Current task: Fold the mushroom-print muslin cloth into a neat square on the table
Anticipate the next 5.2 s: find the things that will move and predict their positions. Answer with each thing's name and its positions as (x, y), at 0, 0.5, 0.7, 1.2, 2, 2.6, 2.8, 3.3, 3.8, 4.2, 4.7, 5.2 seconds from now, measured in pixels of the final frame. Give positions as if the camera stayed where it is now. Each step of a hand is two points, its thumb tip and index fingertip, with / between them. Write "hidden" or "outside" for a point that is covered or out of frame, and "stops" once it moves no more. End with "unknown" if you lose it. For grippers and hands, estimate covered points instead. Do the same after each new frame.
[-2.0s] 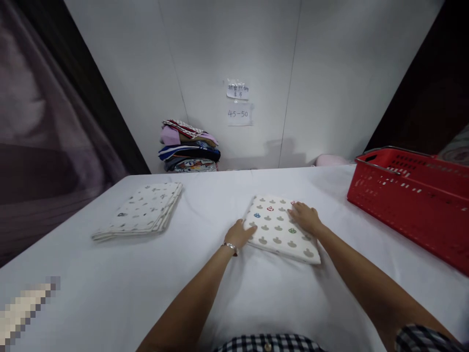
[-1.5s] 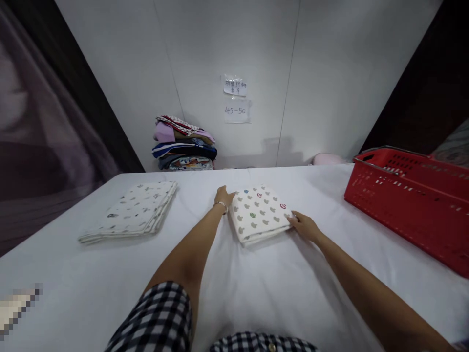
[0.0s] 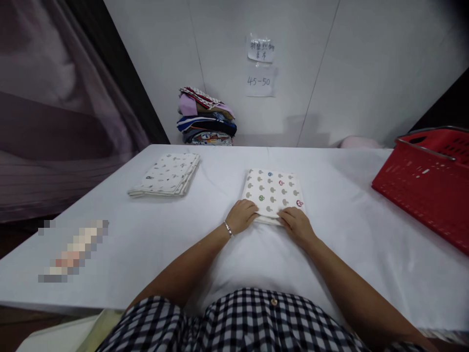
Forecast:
mushroom-print muslin cloth: (274, 194) (274, 192) (273, 192) (273, 192) (271, 192) (271, 193) (271, 193) (272, 193) (262, 186) (262, 187) (265, 194) (267, 194)
left hand: (258, 215)/(258, 211) (260, 219)/(261, 210) (256, 213)/(258, 209) (253, 211)/(257, 210) (258, 214)/(256, 212) (258, 215)/(260, 215) (257, 215)/(259, 216) (259, 222)/(270, 217) (235, 200)/(248, 196) (232, 201)/(243, 192) (231, 197)/(243, 192) (245, 218)/(250, 208)
right hand: (280, 219)/(277, 215) (277, 221)/(274, 214) (277, 220)/(273, 213) (281, 218)/(273, 214) (276, 220)/(271, 217) (275, 219)/(270, 220) (275, 219)/(269, 220) (278, 222)/(270, 221) (297, 207)/(294, 201) (301, 189)/(300, 184) (301, 202)/(299, 199) (304, 218)/(303, 205)

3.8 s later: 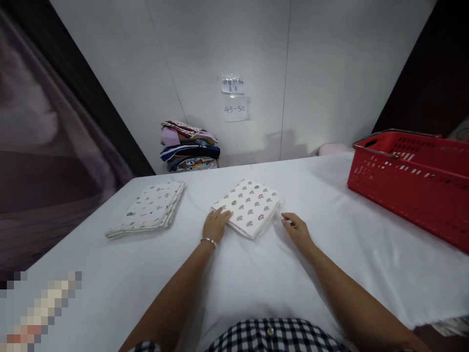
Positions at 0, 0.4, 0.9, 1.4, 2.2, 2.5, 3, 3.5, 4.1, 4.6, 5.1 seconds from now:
mushroom-print muslin cloth: (249, 205) (249, 206) (253, 212) stops
left hand: (224, 224)/(236, 218) (221, 225)/(231, 214) (220, 222)/(231, 214) (235, 241)/(238, 230) (240, 244)/(243, 236) (238, 244)/(242, 236) (242, 246)/(244, 236) (248, 241)/(251, 235) (247, 241)/(251, 235) (247, 244)/(252, 236) (243, 247)/(255, 237)
right hand: (284, 221)/(281, 215) (286, 202)/(284, 197) (288, 214)/(286, 212) (292, 231)/(290, 218) (290, 226)/(288, 214) (293, 228)/(288, 217) (289, 230)/(283, 217) (276, 234)/(270, 229) (276, 231)/(269, 229) (276, 234)/(268, 232) (264, 242)/(254, 234)

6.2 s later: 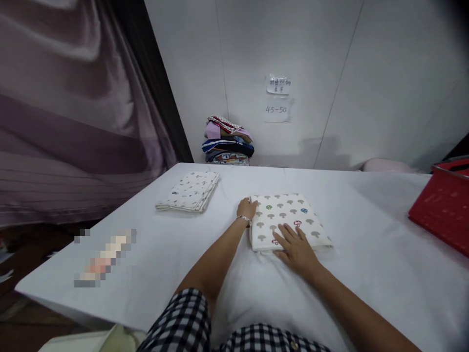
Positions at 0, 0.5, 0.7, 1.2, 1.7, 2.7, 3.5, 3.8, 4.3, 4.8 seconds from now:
mushroom-print muslin cloth: (287, 220) (287, 219) (286, 219) (285, 219) (287, 224) (308, 226) (321, 224) (320, 222) (319, 222) (304, 222)
left hand: (256, 201)/(252, 201) (255, 200)/(249, 198) (254, 199)/(250, 199) (254, 200)/(248, 201) (255, 206)/(249, 201) (277, 230)/(272, 233) (277, 213)/(276, 201) (277, 207)/(282, 203) (272, 206)/(278, 203) (259, 209)/(263, 205)
right hand: (277, 251)/(273, 234) (277, 252)/(274, 234) (277, 252)/(274, 234) (282, 242)/(278, 230) unknown

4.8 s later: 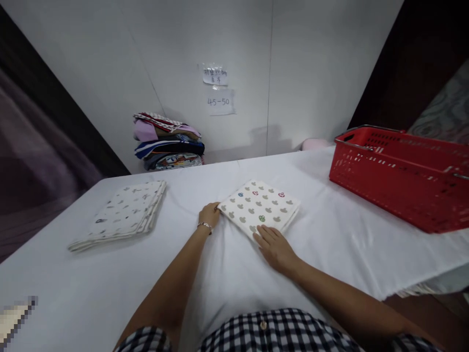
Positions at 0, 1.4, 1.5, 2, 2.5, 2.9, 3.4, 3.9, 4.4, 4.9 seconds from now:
mushroom-print muslin cloth: (259, 208) (259, 206) (259, 206) (258, 207) (258, 206) (258, 208) (241, 202) (240, 204) (252, 212) (250, 214)
left hand: (217, 209)/(221, 204) (281, 233)/(279, 231) (281, 233)/(279, 229) (279, 231)/(280, 230) (282, 235)/(281, 230) (261, 236)/(264, 234) (238, 239)/(250, 223) (243, 236)/(252, 225) (213, 240)/(226, 231) (223, 228)/(219, 225)
right hand: (263, 246)/(253, 236) (297, 212)/(291, 208) (297, 213)/(292, 208) (299, 200)/(298, 202) (294, 200)/(294, 198) (292, 211)/(289, 210) (283, 212)/(282, 208) (266, 187)/(268, 181) (293, 232)/(290, 223) (261, 232)/(258, 219)

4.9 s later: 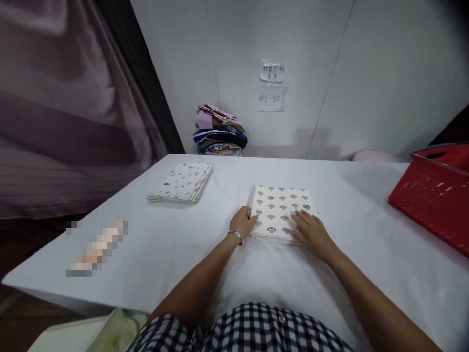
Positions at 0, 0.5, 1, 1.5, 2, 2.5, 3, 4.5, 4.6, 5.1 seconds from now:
left hand: (256, 216)/(252, 212) (260, 209)/(253, 216) (261, 199)/(254, 205) (259, 195)/(253, 201) (258, 194)/(253, 198) (253, 193)/(251, 198) (269, 195)/(263, 188) (255, 232)/(263, 228) (253, 228)/(262, 225) (251, 230)/(259, 227)
right hand: (293, 232)/(290, 218) (288, 234)/(285, 220) (289, 235)/(285, 221) (289, 234)/(285, 221) (291, 231)/(287, 221) (292, 200)/(295, 193) (291, 198)/(293, 191) (304, 242)/(299, 226) stops

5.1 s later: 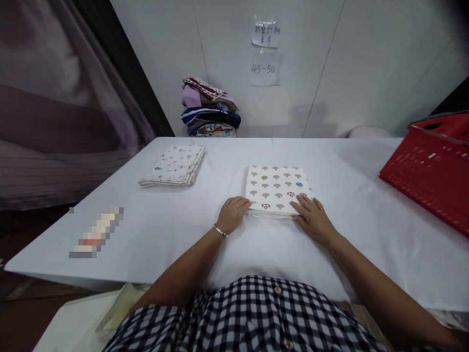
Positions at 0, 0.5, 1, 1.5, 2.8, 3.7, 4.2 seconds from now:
left hand: (246, 208)/(254, 204) (244, 212)/(250, 211) (252, 196)/(246, 196) (247, 191)/(244, 191) (261, 196)/(259, 187) (261, 191)/(257, 182) (260, 191)/(256, 183)
right hand: (295, 215)/(290, 203) (292, 216)/(286, 205) (287, 217)/(281, 205) (286, 219)/(279, 207) (288, 198)/(289, 187) (287, 178)/(291, 170) (303, 201)/(305, 191)

